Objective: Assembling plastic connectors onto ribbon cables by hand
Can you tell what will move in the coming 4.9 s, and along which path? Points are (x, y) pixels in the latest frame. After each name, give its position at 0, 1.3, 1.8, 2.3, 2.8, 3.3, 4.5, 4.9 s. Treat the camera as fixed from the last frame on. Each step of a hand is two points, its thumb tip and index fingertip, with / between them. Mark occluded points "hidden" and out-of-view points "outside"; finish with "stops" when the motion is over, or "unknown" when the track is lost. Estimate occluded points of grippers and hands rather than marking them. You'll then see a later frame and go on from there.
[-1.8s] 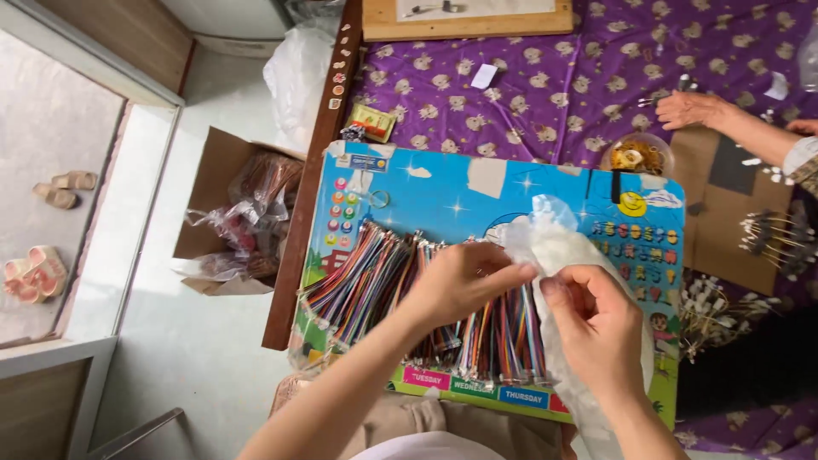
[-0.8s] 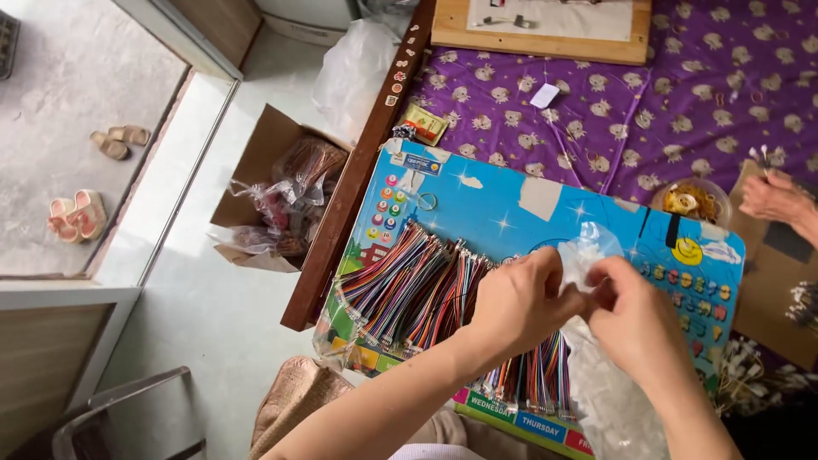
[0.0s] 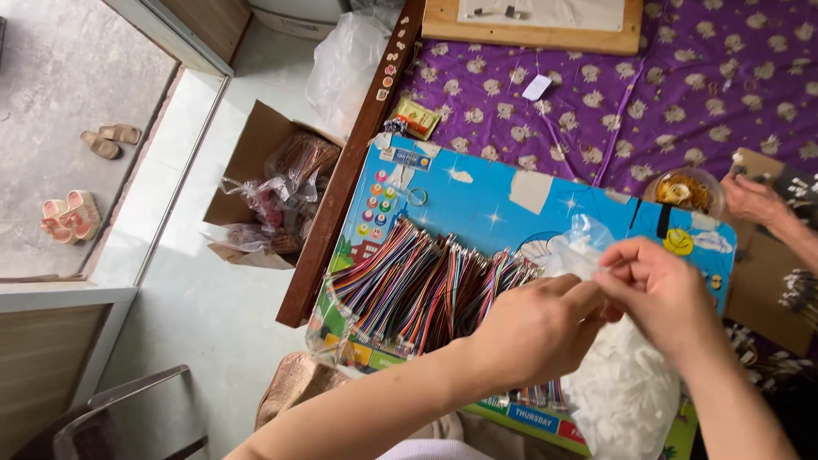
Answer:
clear plastic bag of white connectors: (616, 358) (698, 387) (667, 367) (668, 361) (673, 358) (655, 359) (658, 352) (666, 352)
left hand: (600, 318)/(596, 305) (600, 291)/(594, 282) (607, 270)/(598, 256) (613, 234)/(607, 244) (603, 224)/(600, 245) (615, 210)/(603, 236) (602, 225)/(575, 239) (602, 225)/(572, 235)
right hand: (595, 278)/(600, 271) (757, 380)/(770, 370) (804, 313)/(710, 318) (759, 336)/(761, 323) (762, 340)/(751, 332) (746, 321)/(724, 311) (662, 311)/(687, 282) (701, 324)/(702, 297)

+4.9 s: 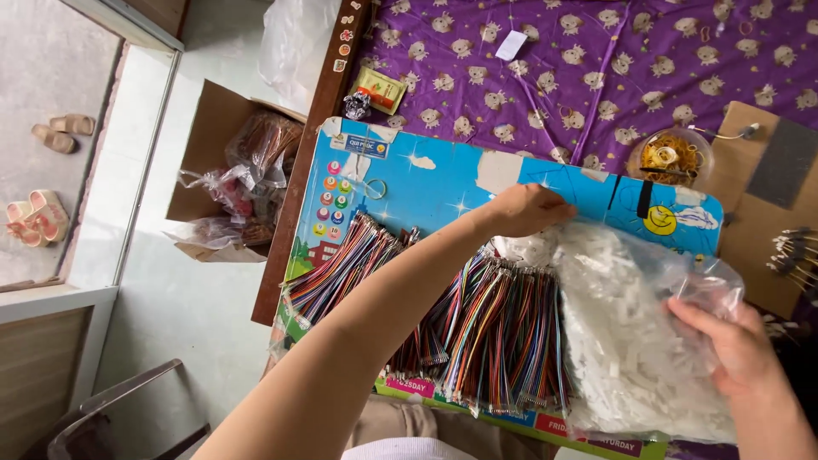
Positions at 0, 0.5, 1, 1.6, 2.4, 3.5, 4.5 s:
multicolored ribbon cable: hidden hidden hidden hidden hidden (440, 310) (403, 313)
handful of white plastic connectors: hidden hidden hidden (499, 221) (513, 294) (484, 436) hidden
left hand: (574, 208)/(542, 220) (571, 208)/(544, 224) (539, 212)/(528, 225) (390, 252)/(391, 256) (312, 351)/(324, 344) (387, 372)/(423, 337) (409, 344)/(432, 354)
right hand: (677, 308)/(679, 279) (707, 296)/(715, 266) (734, 233)/(773, 198) (486, 212)/(502, 219) (502, 263)/(491, 249) (452, 399)/(426, 391) (438, 398)/(471, 436)

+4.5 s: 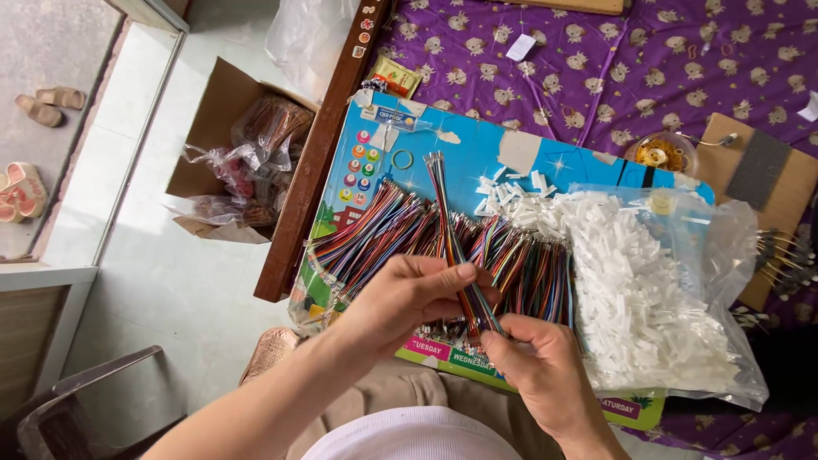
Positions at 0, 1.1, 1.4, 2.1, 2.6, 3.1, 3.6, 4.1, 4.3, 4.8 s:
multicolored ribbon cable: (458, 253) (455, 263) (452, 277) (460, 350) (455, 346) (453, 346) (449, 340) (440, 345) (427, 339) (423, 335)
left hand: (473, 272)/(489, 286) (448, 223)/(467, 233) (444, 209)/(466, 201) (513, 310)/(515, 329) (514, 313)/(511, 330) (513, 308)/(509, 325) (510, 303)/(457, 322) (516, 302)/(511, 311) (508, 297)/(505, 307) (502, 300)/(506, 310)
right hand: (483, 337)/(517, 369) (481, 352)/(502, 390) (471, 370)/(507, 405) (499, 276)/(489, 265) (529, 287)/(520, 311) (516, 281)/(501, 283) (531, 285)/(503, 269) (511, 275)/(504, 268) (519, 276)/(506, 270) (518, 275)/(493, 269)

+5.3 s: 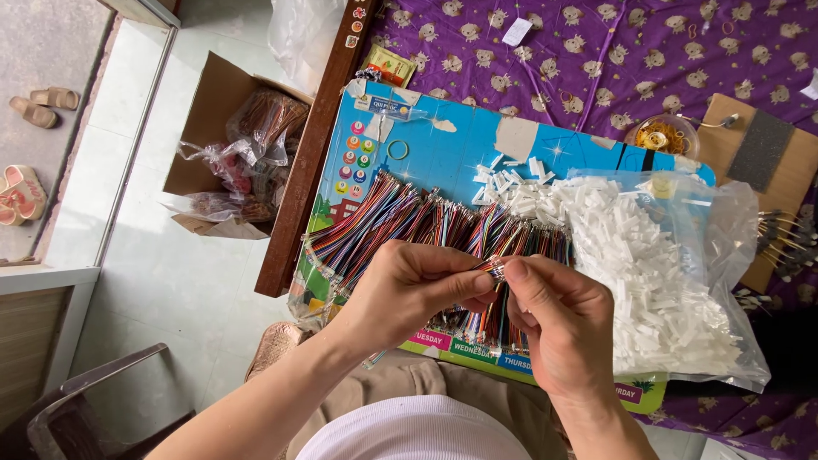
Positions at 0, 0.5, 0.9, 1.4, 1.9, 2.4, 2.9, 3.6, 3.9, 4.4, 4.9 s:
handful of white plastic connectors: hidden hidden hidden (538, 285) (536, 287) hidden hidden hidden hidden (526, 283) (506, 304)
right hand: (514, 274)/(501, 264) (508, 273)/(500, 262) (503, 274)/(495, 263) (501, 272)/(491, 268) (497, 276)/(489, 267) (497, 276)/(484, 262) (494, 278)/(479, 265) (497, 269)/(489, 262) (496, 268)/(487, 261) (493, 272)/(487, 274) (492, 269)/(471, 266)

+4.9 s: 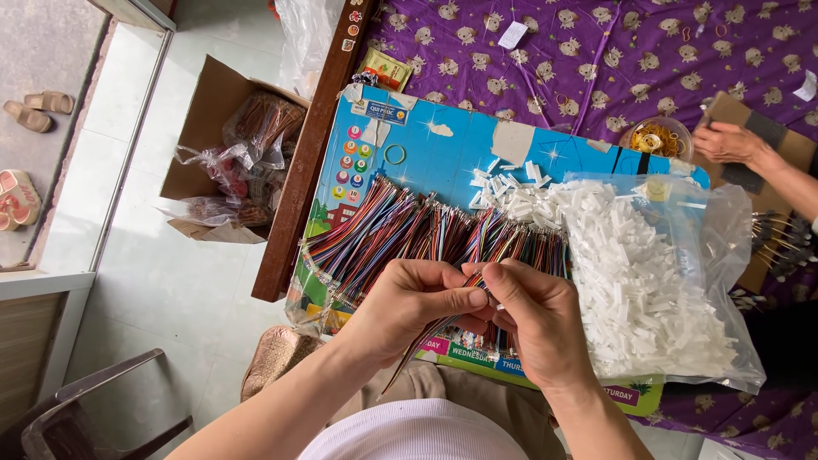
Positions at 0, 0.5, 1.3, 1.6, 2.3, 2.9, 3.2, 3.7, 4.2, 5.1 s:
handful of white plastic connectors: (504, 307) (500, 307) (509, 311) (505, 313) (514, 301) (522, 290) (520, 288) (508, 323) (503, 320) (524, 311)
left hand: (483, 299)/(482, 301) (486, 298)/(490, 308) (482, 299)/(487, 307) (481, 297)/(488, 300) (478, 297)/(483, 302) (478, 302)/(480, 310) (480, 302)/(484, 308) (482, 305)/(486, 311) (480, 303)/(490, 296) (479, 319)/(484, 328)
right hand: (490, 272)/(469, 268) (487, 274)/(470, 277) (498, 269)/(469, 272) (496, 275)/(475, 269) (495, 283)/(483, 271) (491, 283)/(483, 279) (488, 279)/(476, 279) (489, 284)/(472, 272) (486, 279)/(473, 279) (495, 301)/(474, 285)

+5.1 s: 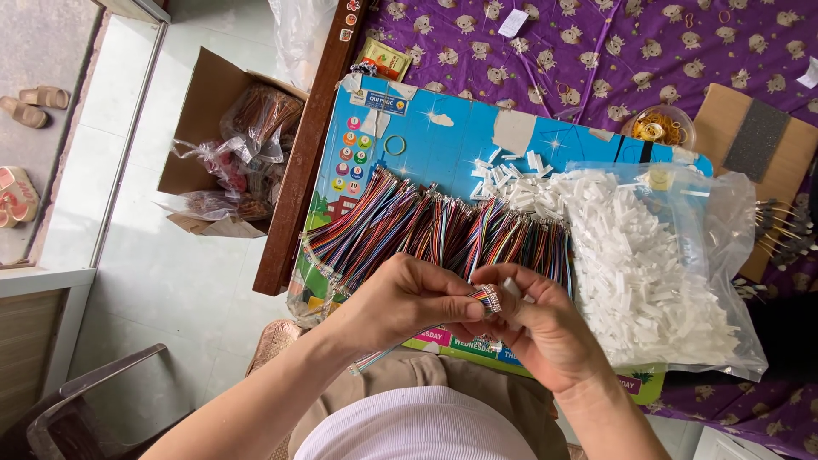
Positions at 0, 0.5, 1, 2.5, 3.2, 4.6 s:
multicolored ribbon cable: (412, 330) (402, 323) (405, 324) (398, 321) stops
small white plastic connector: (510, 289) (492, 300) (495, 306) (488, 313) (486, 312) (480, 317)
handful of white plastic connectors: (527, 304) (542, 330) (545, 335) (532, 326) (532, 310) (524, 314)
left hand: (483, 313)/(487, 322) (472, 316)/(471, 325) (475, 321)/(477, 330) (473, 324)/(468, 333) stops
right hand: (497, 294)/(477, 279) (503, 304)/(488, 285) (507, 310)/(491, 293) (497, 317)/(489, 301) (492, 319)/(485, 301) (487, 324)/(480, 313)

